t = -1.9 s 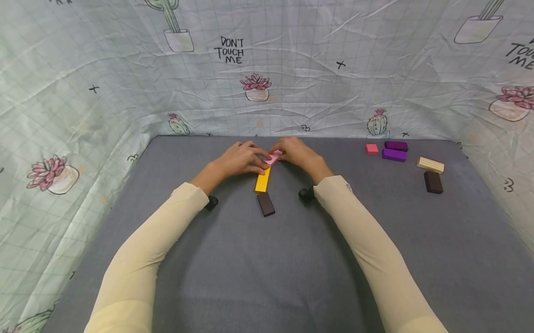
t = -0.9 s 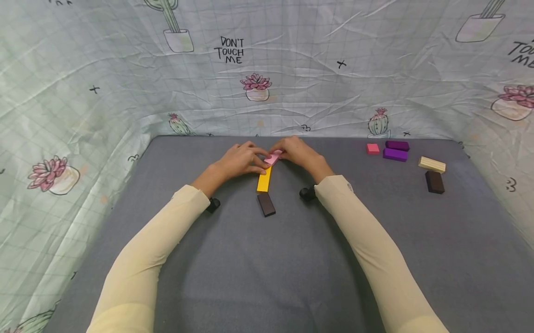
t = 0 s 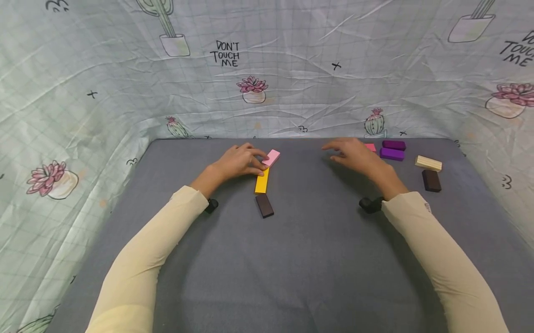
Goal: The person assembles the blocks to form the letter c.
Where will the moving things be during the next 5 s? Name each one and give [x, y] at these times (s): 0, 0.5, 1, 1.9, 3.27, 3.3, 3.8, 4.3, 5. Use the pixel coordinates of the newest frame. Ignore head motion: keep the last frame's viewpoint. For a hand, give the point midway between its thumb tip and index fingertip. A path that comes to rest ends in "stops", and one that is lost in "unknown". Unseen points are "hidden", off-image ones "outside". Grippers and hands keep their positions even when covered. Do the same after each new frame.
dark brown block: [431, 180] [430, 180] [429, 179] [424, 181] [387, 170] [384, 169] [342, 156] [310, 154] [303, 151]
right hand: [326, 154] [387, 160] [419, 174] [423, 182] [382, 173] [379, 172] [336, 159] [305, 156] [298, 154]

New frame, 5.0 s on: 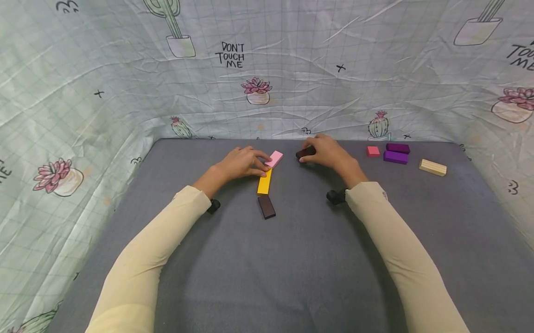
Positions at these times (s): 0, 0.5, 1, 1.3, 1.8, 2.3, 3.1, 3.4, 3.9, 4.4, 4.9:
dark brown block: [306, 153] [300, 151] [294, 151] stops
right hand: [301, 156] [296, 154] [293, 151] [291, 150] [291, 150] [291, 150] [296, 151] [296, 150] [328, 146] [361, 153] [394, 154]

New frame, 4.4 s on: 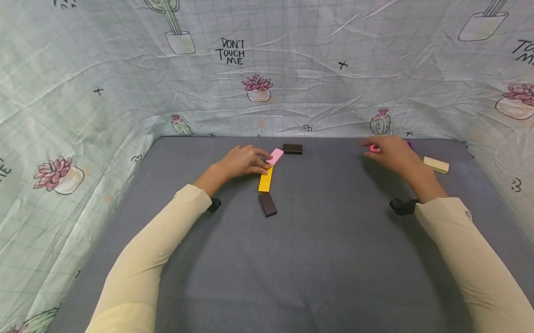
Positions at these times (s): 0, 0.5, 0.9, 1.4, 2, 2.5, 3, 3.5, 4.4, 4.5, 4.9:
light wooden block: [436, 165] [436, 165] [436, 165] [433, 165] [430, 165] [428, 167] [417, 173] [399, 179] [364, 190] [362, 190] [357, 194]
right hand: [362, 150] [396, 152] [423, 154] [435, 163] [428, 165] [426, 169] [413, 174] [393, 180] [359, 192] [358, 192] [353, 196]

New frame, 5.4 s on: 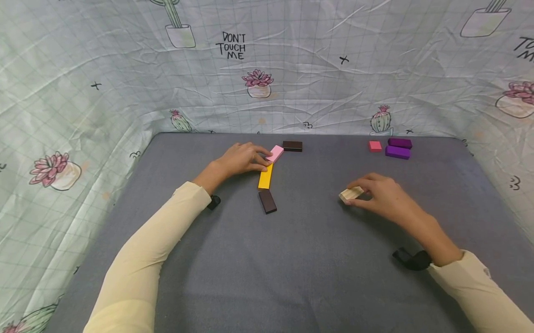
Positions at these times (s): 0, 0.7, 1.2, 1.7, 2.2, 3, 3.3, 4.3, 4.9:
light wooden block: [351, 194] [327, 208] [306, 210] [301, 213] [293, 218] [286, 218] [286, 217] [284, 218] [287, 215]
right hand: [346, 197] [321, 212] [299, 214] [304, 214] [295, 222] [289, 224] [288, 223] [287, 223] [289, 220]

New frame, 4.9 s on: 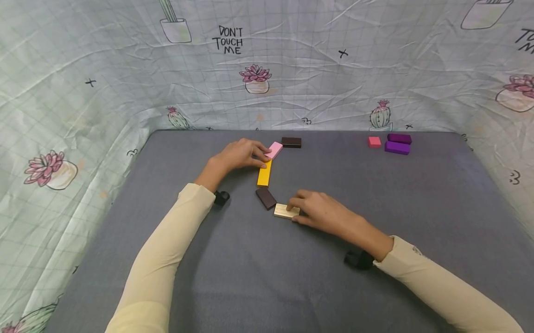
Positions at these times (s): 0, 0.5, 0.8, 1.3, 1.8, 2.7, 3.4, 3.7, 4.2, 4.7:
right hand: [289, 217] [281, 215] [272, 216] [274, 215] [287, 215] [320, 191] [389, 150] [399, 155] [398, 151] [395, 157]

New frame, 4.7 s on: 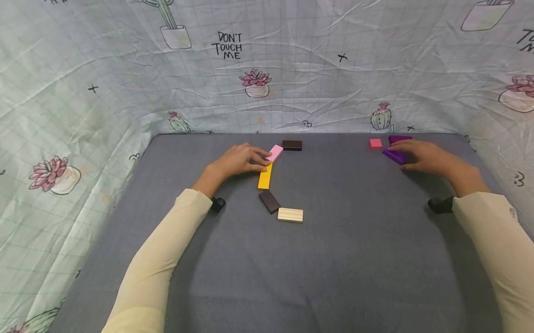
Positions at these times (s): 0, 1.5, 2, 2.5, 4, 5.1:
bright purple block: [395, 156] [379, 153] [368, 150] [357, 148] [329, 147] [313, 145]
right hand: [396, 159] [374, 156] [365, 154] [354, 151] [332, 149] [315, 147]

